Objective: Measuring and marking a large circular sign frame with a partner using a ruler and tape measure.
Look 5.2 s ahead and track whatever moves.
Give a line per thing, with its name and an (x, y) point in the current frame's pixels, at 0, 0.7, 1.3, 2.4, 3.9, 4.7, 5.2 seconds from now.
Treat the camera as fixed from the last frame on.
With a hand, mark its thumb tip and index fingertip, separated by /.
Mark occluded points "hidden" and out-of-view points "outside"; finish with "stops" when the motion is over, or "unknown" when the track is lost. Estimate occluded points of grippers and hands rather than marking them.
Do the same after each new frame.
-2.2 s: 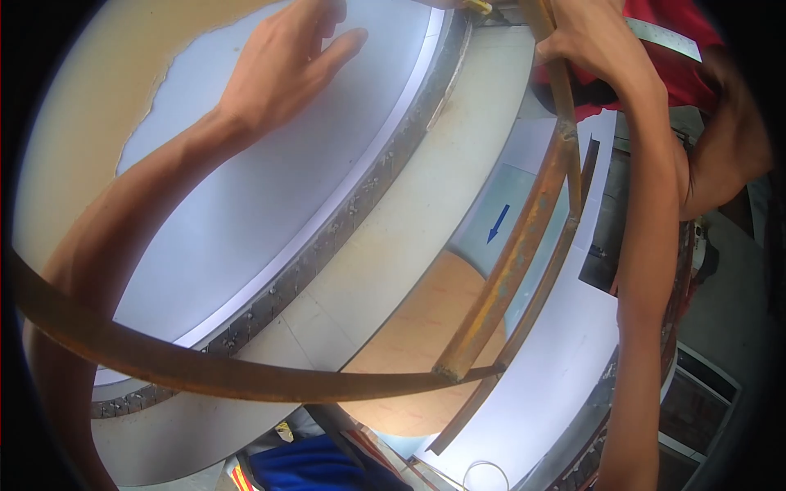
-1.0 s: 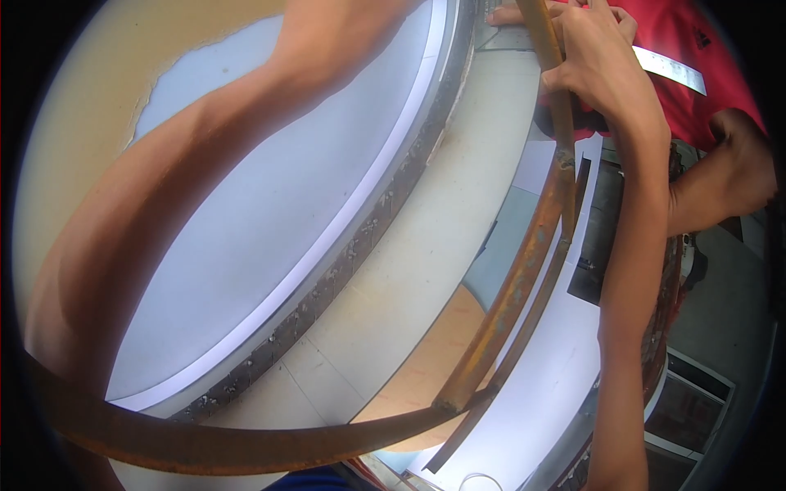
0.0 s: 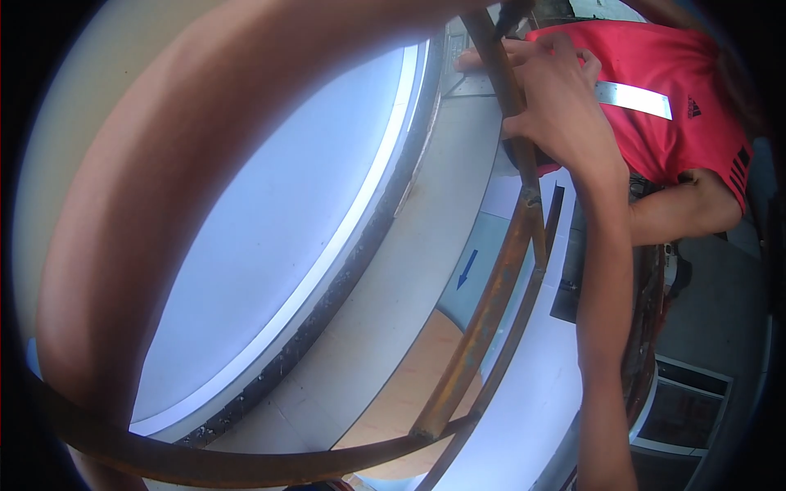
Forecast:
cream marker with black tip: hidden (411, 85) (424, 86) (412, 86) (431, 100) (434, 103) (423, 107)
left hand: outside (430, 82)/(450, 92) (439, 88)/(452, 99) (445, 93)/(437, 110) (445, 119)/(451, 90) (442, 120)/(439, 100) (433, 125)/(436, 101)
right hand: (515, 115)/(478, 64) (522, 120)/(496, 72) (512, 117)/(491, 69) (516, 126)/(491, 68) (517, 111)/(525, 88) (518, 110)/(503, 64) (499, 105)/(499, 65)

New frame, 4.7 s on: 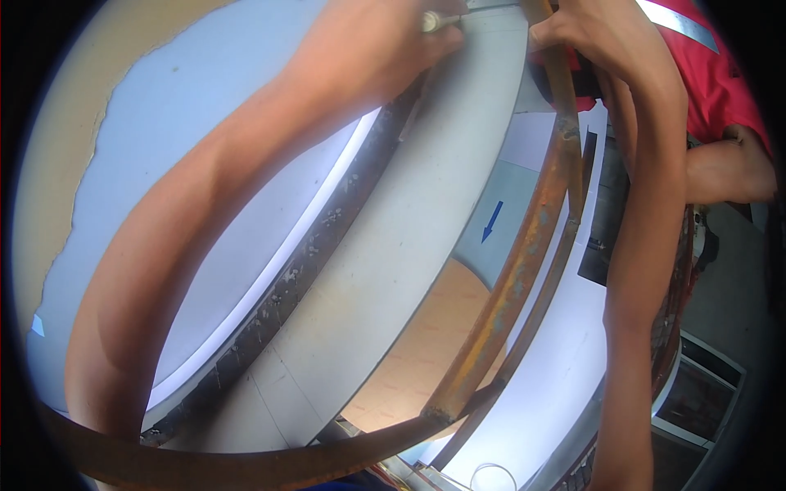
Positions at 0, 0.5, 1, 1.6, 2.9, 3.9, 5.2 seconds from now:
cream marker with black tip: (440, 21) (430, 26) outside (490, 3) hidden (267, 38) hidden
left hand: (449, 29)/(445, 12) (438, 36)/(441, 15) outside outside/(462, 8) outside/(437, 8) outside unknown
right hand: (543, 26)/outside (519, 17)/outside (541, 35)/(553, 13) (541, 44)/(563, 25) (551, 42)/(555, 8) (605, 219)/(646, 134) outside/(425, 481)

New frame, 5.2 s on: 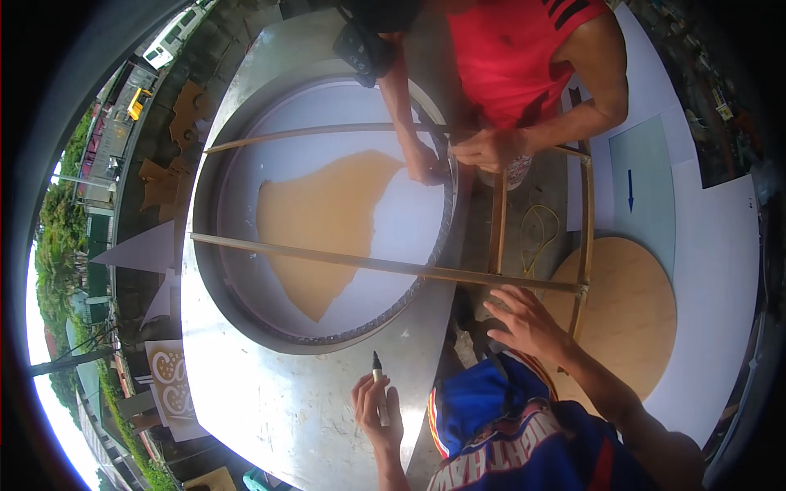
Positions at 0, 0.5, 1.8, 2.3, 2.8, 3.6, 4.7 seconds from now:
cream marker with black tip: (381, 389) (376, 402) (443, 215) (427, 125) stops
left hand: (391, 389)/(387, 380) (382, 396)/(376, 389) (376, 205)/(365, 202) (358, 195)/(343, 178) (336, 267)/(317, 264) (429, 228)/(425, 220) (467, 196)/(466, 181)
right hand: (493, 334)/(490, 304) (484, 319)/(479, 291) (476, 205)/(482, 210) (492, 196)/(494, 205) (482, 192)/(494, 193) (497, 194)/(489, 197) (472, 122)/(487, 132)

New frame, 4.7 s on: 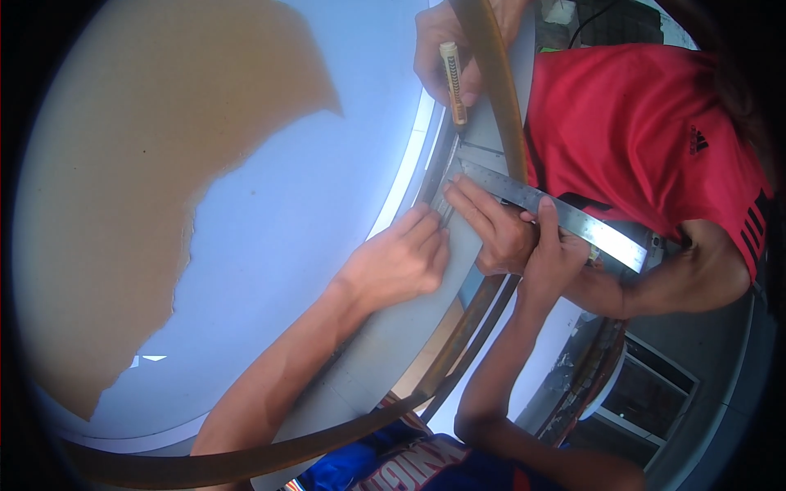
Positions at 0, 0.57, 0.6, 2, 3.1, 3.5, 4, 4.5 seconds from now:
left hand: (416, 252)/(433, 231) (448, 195)/(471, 170) (450, 194)/(474, 169) (444, 202)/(488, 167) (338, 223)/(320, 219) (343, 220)/(318, 214) (344, 218)/(319, 212) (351, 218)/(328, 212)
right hand: (547, 195)/(528, 206) (542, 197)/(526, 209) (542, 197)/(526, 209) (538, 192)/(519, 209) (403, 308)/(415, 299) (401, 305)/(415, 301) (404, 305)/(417, 300) (416, 308)/(428, 303)

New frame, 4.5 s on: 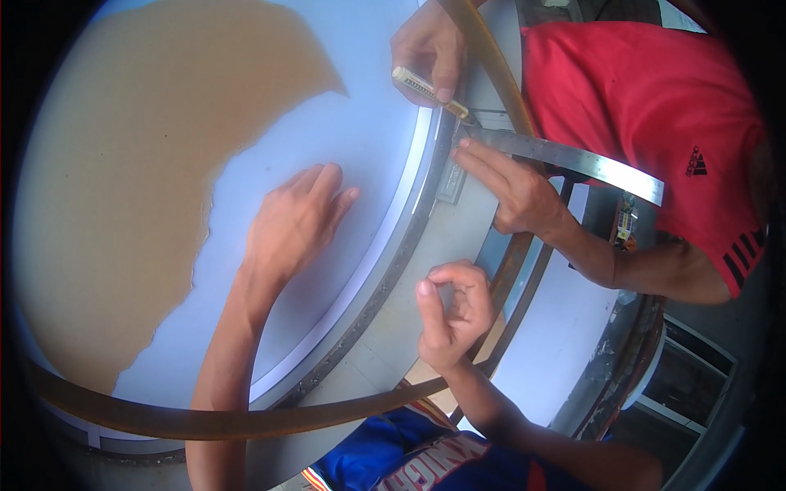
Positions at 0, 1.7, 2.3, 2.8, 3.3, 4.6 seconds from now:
right hand: (417, 279)/(430, 272) (408, 283)/(424, 275) (409, 283)/(424, 274) (406, 292)/(419, 286) (412, 283)/(426, 278) (426, 405)/(432, 399)

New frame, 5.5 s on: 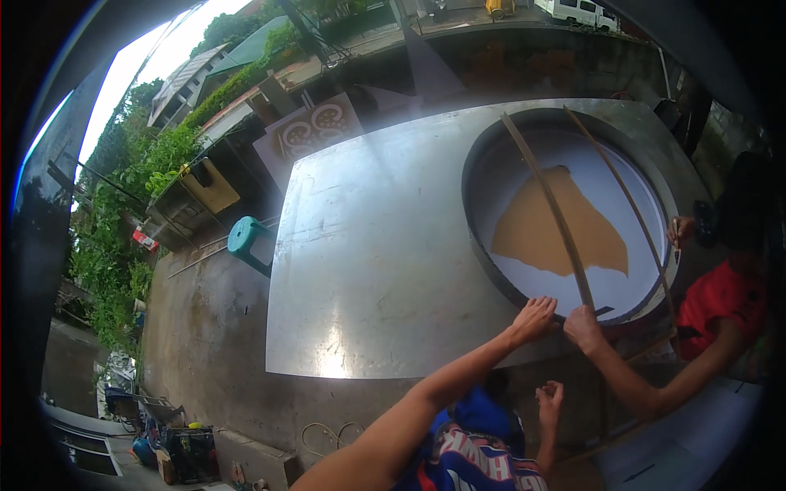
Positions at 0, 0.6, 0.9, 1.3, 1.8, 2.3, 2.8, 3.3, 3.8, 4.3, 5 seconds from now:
steel try square ruler: (589, 314) hidden hidden hidden (588, 338) (583, 345) (588, 343) stops
left hand: (556, 324)/(555, 301) (565, 330)/(568, 314) (566, 334)/(570, 324) (565, 339)/(565, 337) (561, 321)/(570, 322) (552, 324)/(568, 327) stops
right hand: (538, 390)/(548, 381) (533, 411)/(541, 406) (533, 412)/(544, 402) (615, 353)/(616, 346) (590, 388)/(593, 392) (611, 342)/(620, 336) (612, 327)/(610, 330) stops

